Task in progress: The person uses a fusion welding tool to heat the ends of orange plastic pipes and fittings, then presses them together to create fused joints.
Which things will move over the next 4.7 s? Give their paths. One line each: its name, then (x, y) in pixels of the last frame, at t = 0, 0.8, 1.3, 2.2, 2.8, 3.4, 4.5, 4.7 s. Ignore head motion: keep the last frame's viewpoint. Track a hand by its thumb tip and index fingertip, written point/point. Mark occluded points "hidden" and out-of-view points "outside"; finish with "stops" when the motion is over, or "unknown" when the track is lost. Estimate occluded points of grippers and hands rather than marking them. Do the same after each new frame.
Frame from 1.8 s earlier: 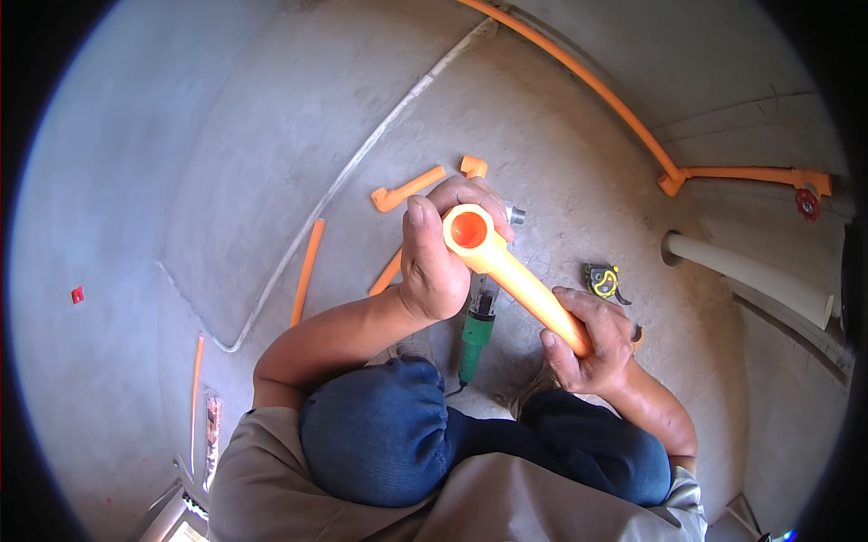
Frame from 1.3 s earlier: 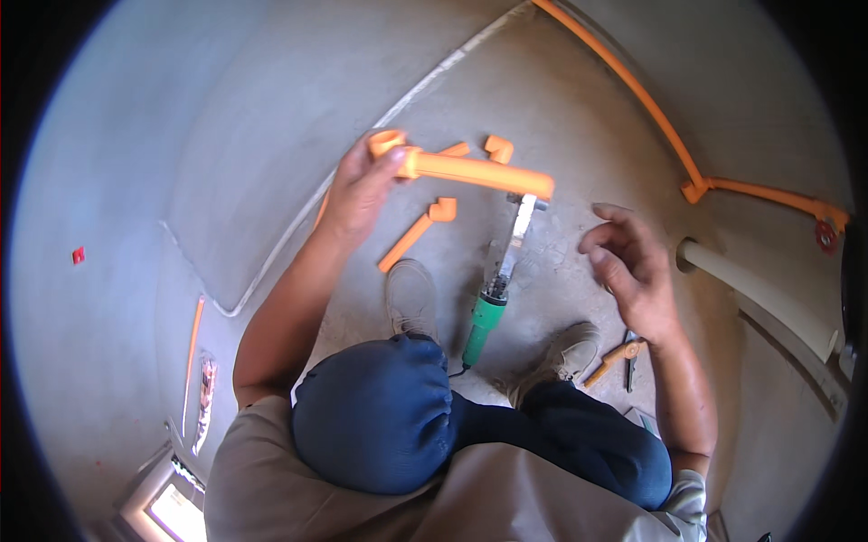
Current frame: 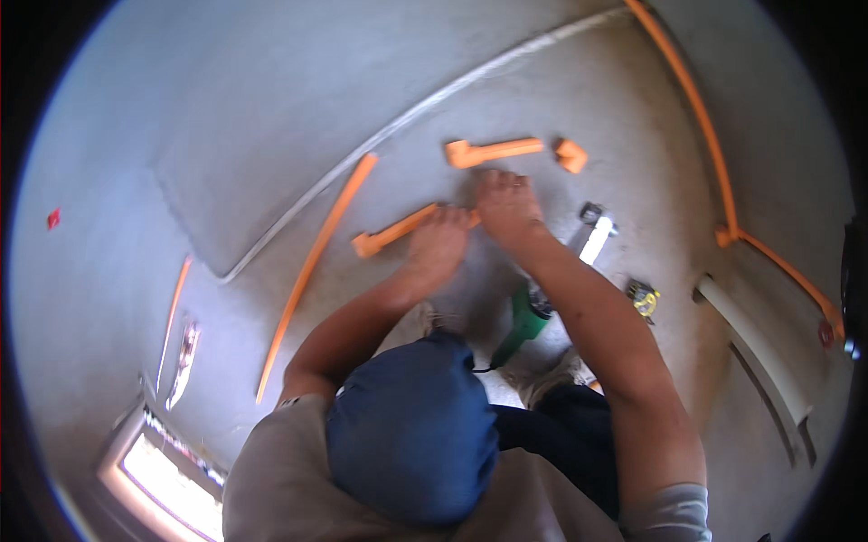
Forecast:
short straight orange pipe: (445, 221) (584, 255) (544, 199) stops
orange elbow fitting: (476, 217) (646, 292) (657, 257) (627, 239) stops
left hand: (465, 238)/(461, 220) (625, 279)/(604, 279) (538, 208)/(531, 194) (533, 207)/(521, 194) (531, 209)/(518, 198) (530, 211)/(517, 200) (530, 207)/(524, 197) (530, 204)/(524, 196)
right hand: (493, 201)/(495, 184) (607, 314)/(621, 275) (632, 266)/(633, 253) (606, 252)/(610, 236) (604, 251)/(609, 235) stops

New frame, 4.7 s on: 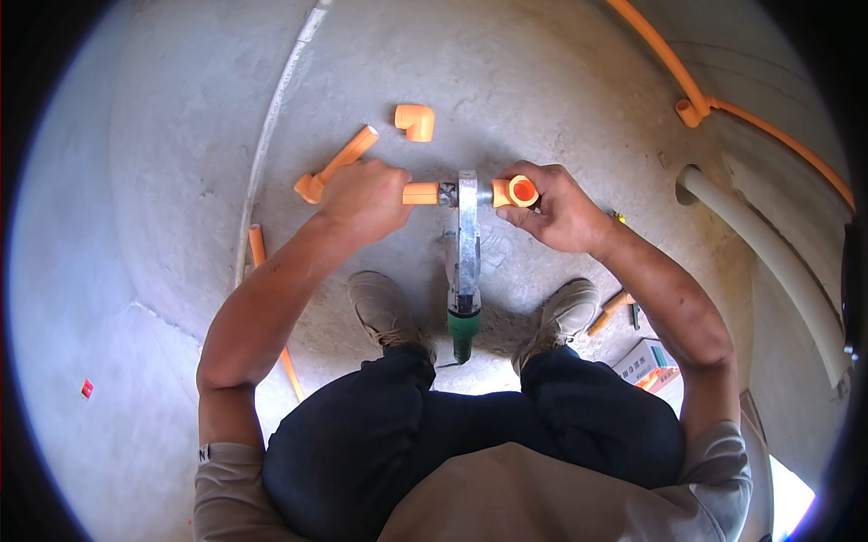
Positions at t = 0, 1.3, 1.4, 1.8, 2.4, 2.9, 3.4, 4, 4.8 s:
left hand: (404, 196)/(395, 189) (395, 192)/(392, 185) (394, 191)/(391, 185) (396, 191)/(391, 185) (398, 189)/(393, 183) (415, 197)/(396, 189) (423, 202)/(400, 196) (419, 195)/(404, 193) (411, 192)/(405, 186)
right hand: (504, 212)/(502, 184) (495, 213)/(493, 191) (494, 215)/(491, 190) (497, 215)/(494, 183) (497, 213)/(495, 180) (520, 213)/(519, 183) (516, 214)/(516, 184) (513, 215)/(516, 190) (503, 216)/(508, 193)

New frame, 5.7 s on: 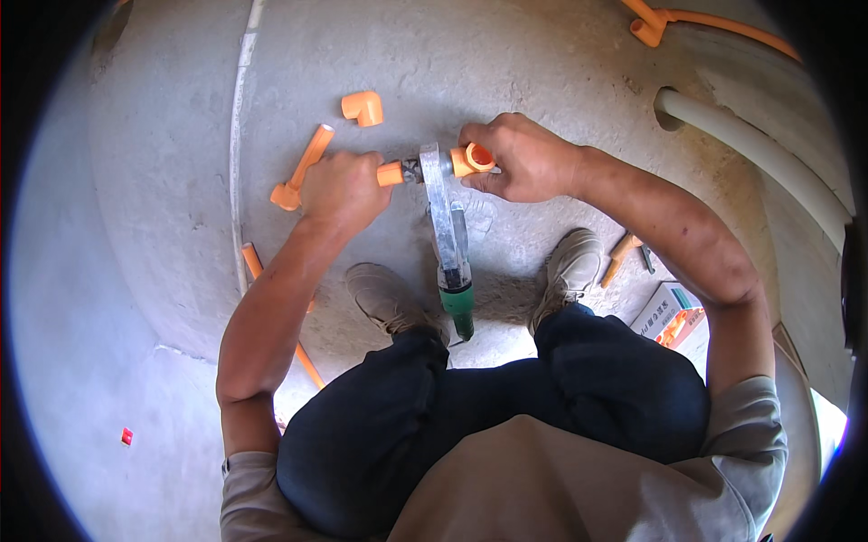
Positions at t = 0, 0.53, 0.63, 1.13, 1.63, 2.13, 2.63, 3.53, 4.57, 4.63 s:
left hand: (379, 176)/(373, 171) (380, 174)/(374, 171) (380, 175)/(374, 172) (382, 174)/(375, 170) (389, 185)/(374, 175) (392, 187)/(375, 186) (387, 181)/(375, 181) (383, 178)/(376, 173) stops

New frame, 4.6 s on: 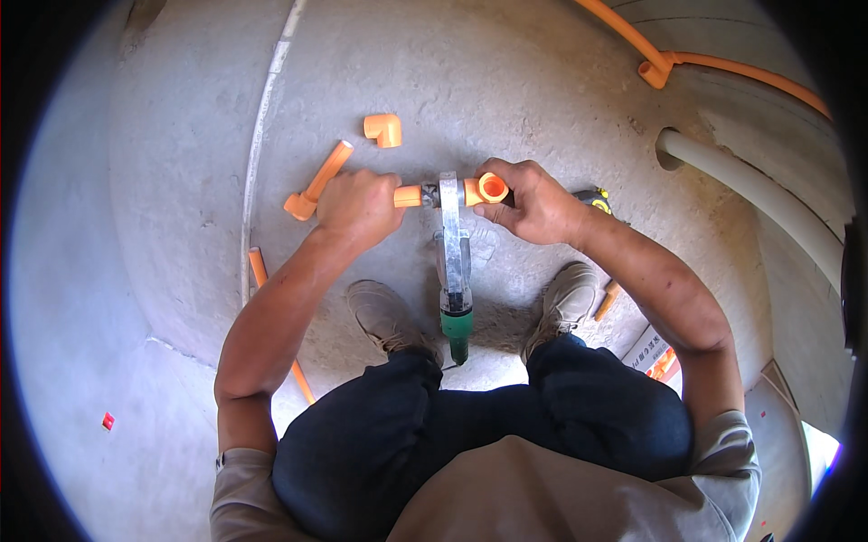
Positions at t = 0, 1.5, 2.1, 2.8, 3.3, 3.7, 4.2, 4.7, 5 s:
left hand: (394, 198)/(387, 191) (398, 200)/(387, 199) (399, 202)/(387, 199) (407, 210)/(386, 204) stops

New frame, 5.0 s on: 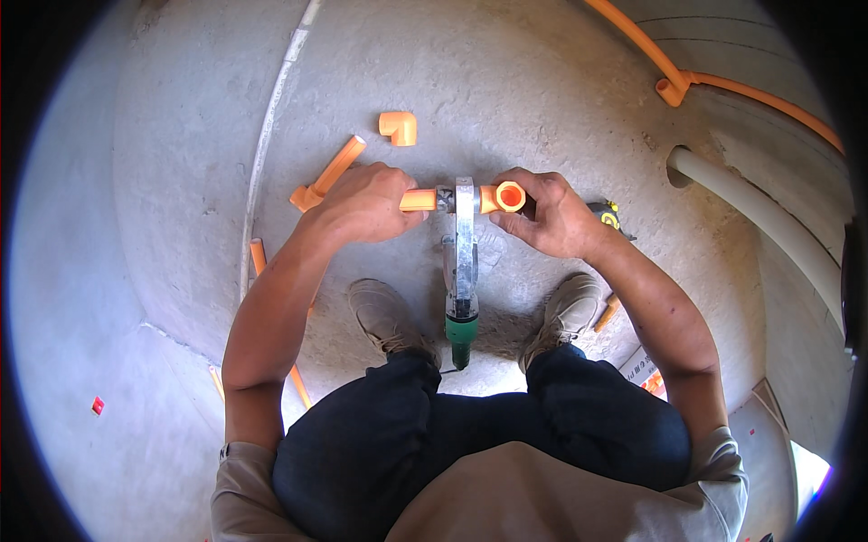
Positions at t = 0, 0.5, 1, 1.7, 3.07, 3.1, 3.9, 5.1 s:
short straight orange pipe: (407, 201) (407, 200) (407, 201) (407, 200) (410, 203) (410, 202) (385, 200) (436, 351)
orange elbow fitting: (503, 198) (503, 198) (504, 199) (504, 198) (503, 200) (503, 199) (499, 192) (543, 187)
left hand: (416, 210)/(397, 205) (417, 211)/(397, 204) (417, 211)/(397, 204) (417, 212)/(397, 205) (416, 216)/(398, 207) (414, 215)/(398, 206) (392, 208)/(372, 204) (454, 361)/(465, 339)
right hand: (495, 215)/(497, 191) (496, 216)/(495, 190) (496, 217)/(496, 191) (495, 216)/(497, 189) (492, 215)/(497, 188) (491, 214)/(496, 188) (484, 199)/(483, 190) (534, 202)/(536, 179)

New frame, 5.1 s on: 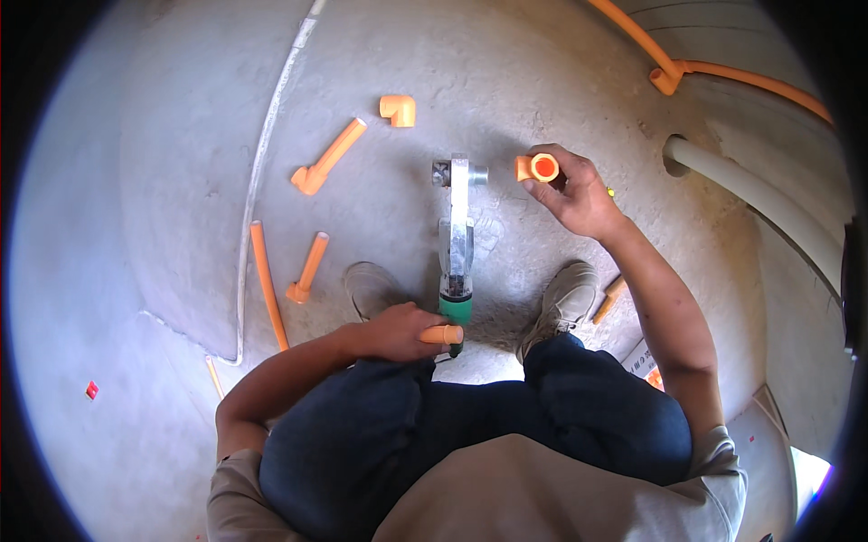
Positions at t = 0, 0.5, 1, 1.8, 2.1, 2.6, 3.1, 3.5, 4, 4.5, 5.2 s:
short straight orange pipe: (430, 335) (449, 282) (453, 303) (476, 335) (491, 346) (505, 352) (505, 352) (502, 346) (456, 266) (520, 282) (555, 287)
orange elbow fitting: (537, 168) (579, 286) (563, 322) (560, 380) (561, 395) (566, 392) (564, 389) (560, 388) (426, 129) (387, 199) (410, 254)
left hand: (448, 344)/(460, 324) (474, 281)/(449, 275) (467, 299)/(443, 295) (445, 335)/(439, 326) (451, 346)/(449, 334) (460, 339)/(456, 334) (471, 337)/(458, 331) (456, 337)/(451, 331) (462, 236)/(501, 207) (341, 217)/(395, 142) (437, 284)/(451, 243)
right hand: (528, 182)/(530, 160) (562, 311)/(558, 263) (542, 348)/(536, 300) (521, 389)/(547, 352) (518, 397)/(544, 368) (521, 395)/(547, 367) (520, 392)/(546, 365) (516, 390)/(542, 365) (494, 331)/(519, 217) (573, 296)/(530, 278) (584, 289)/(563, 261)

